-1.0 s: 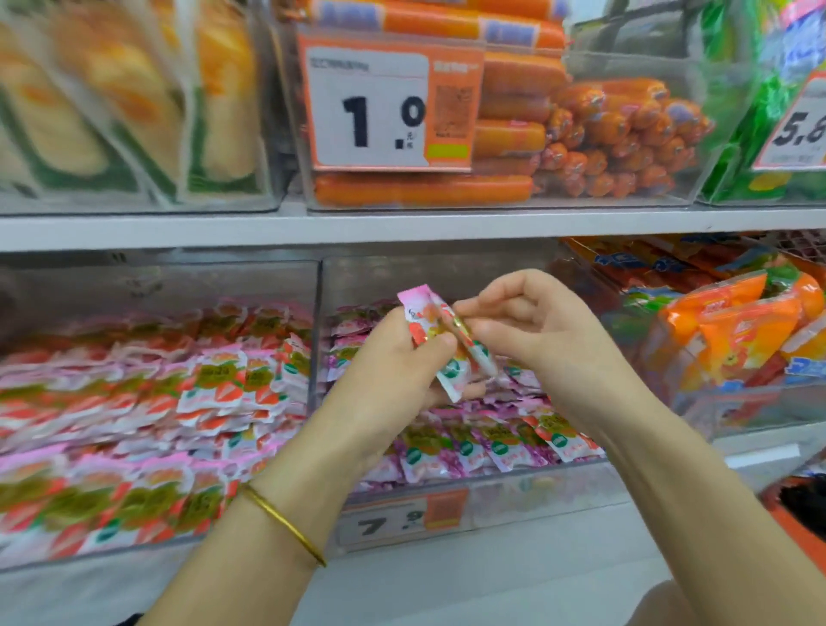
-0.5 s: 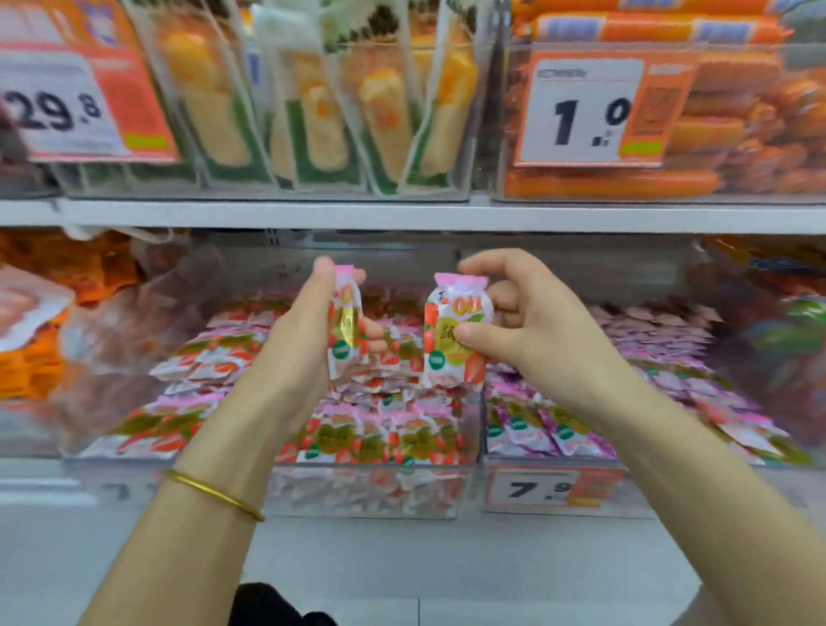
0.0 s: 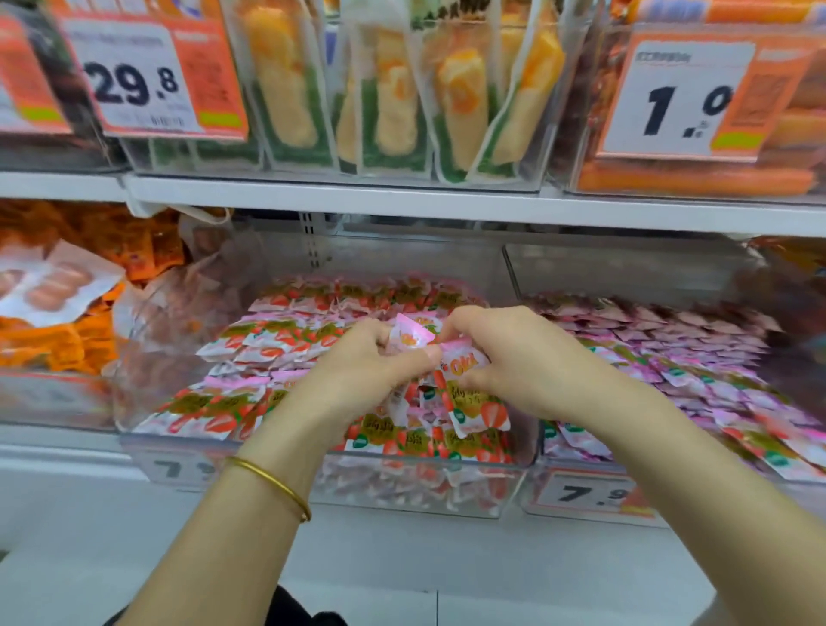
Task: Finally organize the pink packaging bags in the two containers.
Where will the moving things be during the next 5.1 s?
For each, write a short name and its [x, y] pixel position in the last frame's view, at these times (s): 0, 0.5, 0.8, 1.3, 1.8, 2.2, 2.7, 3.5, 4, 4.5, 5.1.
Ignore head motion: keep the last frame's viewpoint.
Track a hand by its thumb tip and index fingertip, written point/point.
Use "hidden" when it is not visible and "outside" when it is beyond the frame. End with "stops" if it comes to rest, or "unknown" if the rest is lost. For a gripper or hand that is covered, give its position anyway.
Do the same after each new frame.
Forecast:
pink and red jelly packet: [408, 359] [400, 389] [434, 415] [429, 433] [429, 433] [429, 433] [429, 433] hidden hidden hidden hidden
pink and red jelly packet: [471, 391] [477, 431] [477, 431] [477, 431] [477, 431] [477, 431] [477, 431] hidden hidden hidden hidden
pink and red jelly packet: [774, 448] [774, 448] [774, 448] [780, 447] [786, 447] [807, 412] [757, 325] [405, 409] [424, 429] [415, 428] [405, 426]
pink and red jelly packet: hidden hidden hidden hidden hidden hidden [818, 350] [474, 415] [477, 438] [520, 439] [520, 439]
left hand: [444, 346]/[406, 358] [412, 357]/[413, 363] [439, 387]/[434, 377] [500, 337]/[506, 321] [735, 380]/[759, 376] [735, 370]/[767, 370] [770, 323]/[778, 358] [420, 379]/[410, 347] [417, 423]/[408, 408] [541, 339]/[542, 339] [624, 428]/[591, 433]
right hand: [447, 368]/[435, 324] [459, 366]/[461, 353] [500, 328]/[502, 337] [643, 322]/[634, 329] [756, 413]/[796, 435] [776, 399]/[825, 421] [727, 368]/[745, 340] [444, 374]/[443, 346] [464, 399]/[462, 374] [592, 361]/[585, 324] [646, 390]/[630, 374]

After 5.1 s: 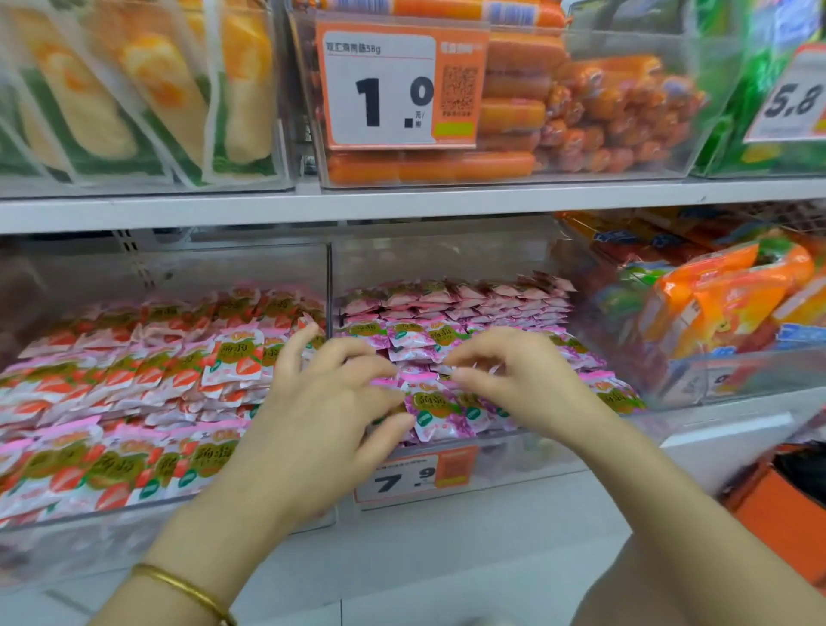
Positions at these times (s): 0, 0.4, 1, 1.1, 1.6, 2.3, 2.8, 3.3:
clear bin of pink and purple packets: [478, 361] [478, 361] [491, 369] [489, 366] [480, 336] [486, 345] stops
clear bin of pink and red packets: [161, 400] [161, 400] [161, 400] [161, 400] [161, 400] [161, 400] [181, 392] [207, 366]
left hand: [409, 415]/[397, 423] [413, 431]/[405, 431] [436, 451]/[418, 449] [437, 442]/[416, 442] [410, 405]/[401, 391] [224, 424]/[219, 421] [129, 516]/[131, 505] [148, 452]/[151, 447]
right hand: [448, 370]/[438, 356] [455, 397]/[451, 387] [522, 435]/[532, 435] [519, 431]/[528, 431] [505, 385]/[513, 385] [390, 413]/[387, 400] [205, 509]/[233, 493] [203, 450]/[239, 439]

